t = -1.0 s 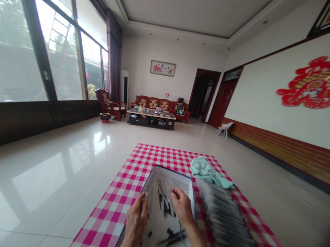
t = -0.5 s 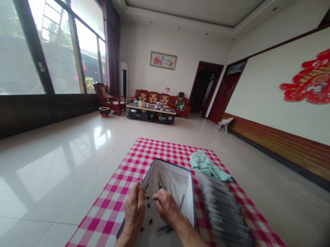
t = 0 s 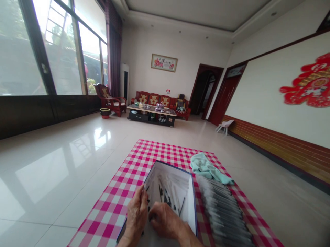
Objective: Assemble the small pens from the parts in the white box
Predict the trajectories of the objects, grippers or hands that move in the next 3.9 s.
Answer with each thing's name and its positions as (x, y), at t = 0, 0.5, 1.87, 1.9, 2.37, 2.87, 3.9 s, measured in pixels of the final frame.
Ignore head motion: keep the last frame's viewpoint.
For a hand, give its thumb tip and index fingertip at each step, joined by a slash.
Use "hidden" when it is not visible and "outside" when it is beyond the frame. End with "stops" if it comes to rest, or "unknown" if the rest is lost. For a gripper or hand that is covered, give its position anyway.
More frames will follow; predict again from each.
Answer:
clear pen barrel: (144, 189) (156, 192) (156, 198) (157, 198) (158, 200) stops
small black pen end plug: (155, 208) (160, 192) (159, 195) (159, 195) hidden hidden hidden
left hand: (145, 192)/(146, 187) (154, 197)/(158, 190) (156, 199)/(159, 205) (156, 199)/(159, 205) (159, 201)/(159, 208) stops

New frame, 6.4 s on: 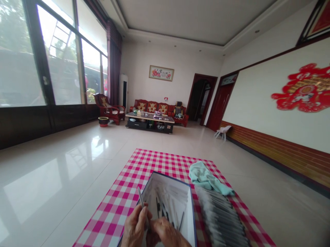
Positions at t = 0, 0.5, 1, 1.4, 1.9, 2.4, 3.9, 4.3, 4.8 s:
clear pen barrel: (142, 203) (148, 203) (151, 207) (153, 209) (158, 213) (159, 214) (160, 213) (158, 215) (157, 212)
clear pen cap: hidden hidden hidden (167, 196) (166, 205) (163, 210) (163, 208) (161, 209) (160, 206)
left hand: (147, 207)/(149, 206) (147, 211)/(147, 208) (146, 216)/(151, 212) (148, 216)/(152, 213) (155, 218)/(160, 209) (155, 219)/(161, 216) (155, 220)/(160, 223) (159, 215)/(161, 229) (157, 215)/(155, 232)
right hand: (152, 222)/(151, 236) (166, 214)/(158, 213) (165, 193)/(167, 191) (167, 200)/(164, 198) (167, 204)/(168, 201) (162, 208)/(162, 206) (165, 205)/(163, 203) (162, 206)/(159, 210) (158, 214)/(156, 206)

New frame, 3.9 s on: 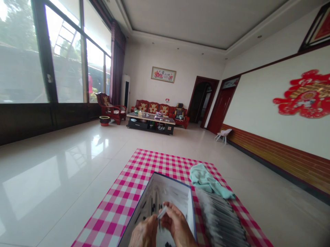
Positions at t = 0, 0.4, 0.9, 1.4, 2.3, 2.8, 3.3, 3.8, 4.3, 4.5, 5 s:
clear pen barrel: (161, 215) (159, 217) (158, 213) (190, 203) hidden hidden hidden hidden hidden hidden hidden
clear pen cap: (164, 209) (163, 210) (161, 208) (194, 188) hidden hidden hidden hidden hidden hidden hidden
clear pen barrel: hidden hidden hidden hidden hidden hidden (151, 219) (147, 219) (148, 222) (151, 218) (154, 227)
left hand: (156, 222)/(160, 225) (160, 216)/(162, 231) (158, 217)/(156, 233) (158, 220)/(158, 217) (157, 222)/(160, 224) (153, 220)/(157, 222) (155, 218)/(156, 215) (148, 222)/(150, 219) (150, 225)/(151, 233) (150, 224)/(153, 218) (153, 230)/(159, 229)
right hand: (166, 207)/(164, 205) (164, 207)/(160, 211) (159, 215)/(157, 208) (193, 194)/(190, 189) (222, 209)/(212, 203) (177, 209)/(172, 206) (166, 215)/(163, 212) outside outside outside/(158, 245) (172, 220)/(168, 213)

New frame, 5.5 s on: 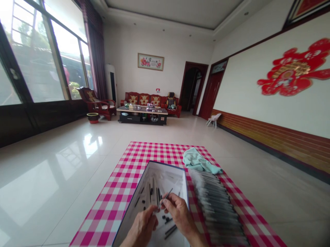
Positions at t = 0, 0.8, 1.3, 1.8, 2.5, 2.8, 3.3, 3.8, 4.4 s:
black pen refill: (167, 197) (164, 203) hidden hidden hidden hidden hidden hidden hidden
left hand: (155, 213)/(160, 213) (157, 210)/(156, 225) (152, 209)/(155, 205) (153, 207)/(157, 204) (156, 210)/(159, 214) (156, 212)/(161, 212) (156, 212)/(155, 224) stops
right hand: (164, 199)/(161, 199) (173, 193)/(168, 195) (169, 219)/(161, 215) (166, 217)/(162, 215) (163, 207)/(158, 207) (162, 209)/(156, 209) (162, 210)/(156, 210) (161, 210)/(158, 212) (161, 206)/(159, 213)

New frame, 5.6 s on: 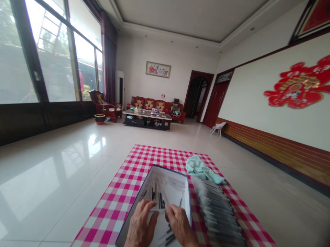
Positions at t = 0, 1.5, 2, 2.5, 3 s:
clear pen barrel: (160, 211) (149, 205) (153, 204) (158, 210) (164, 214)
clear pen cap: hidden (165, 179) (163, 187) (167, 206) (168, 211)
left hand: (156, 212)/(156, 208) (151, 209)/(153, 208) (156, 206)/(156, 204) (158, 212)/(160, 208) (162, 219)/(163, 216)
right hand: (167, 203)/(167, 219) (163, 183)/(163, 180) (167, 190)/(163, 188) (170, 207)/(166, 204) (170, 211)/(165, 208)

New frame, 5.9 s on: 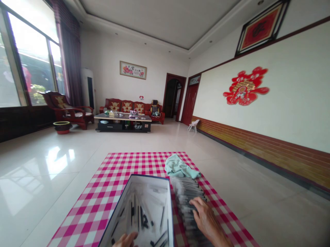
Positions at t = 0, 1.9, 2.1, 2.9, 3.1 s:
clear pen barrel: hidden (117, 222) (124, 224) (131, 226) (132, 227)
black pen refill: (162, 218) (162, 218) (159, 214) (150, 205) (146, 209)
right hand: (197, 209)/(189, 204) (148, 199)/(150, 192) unknown

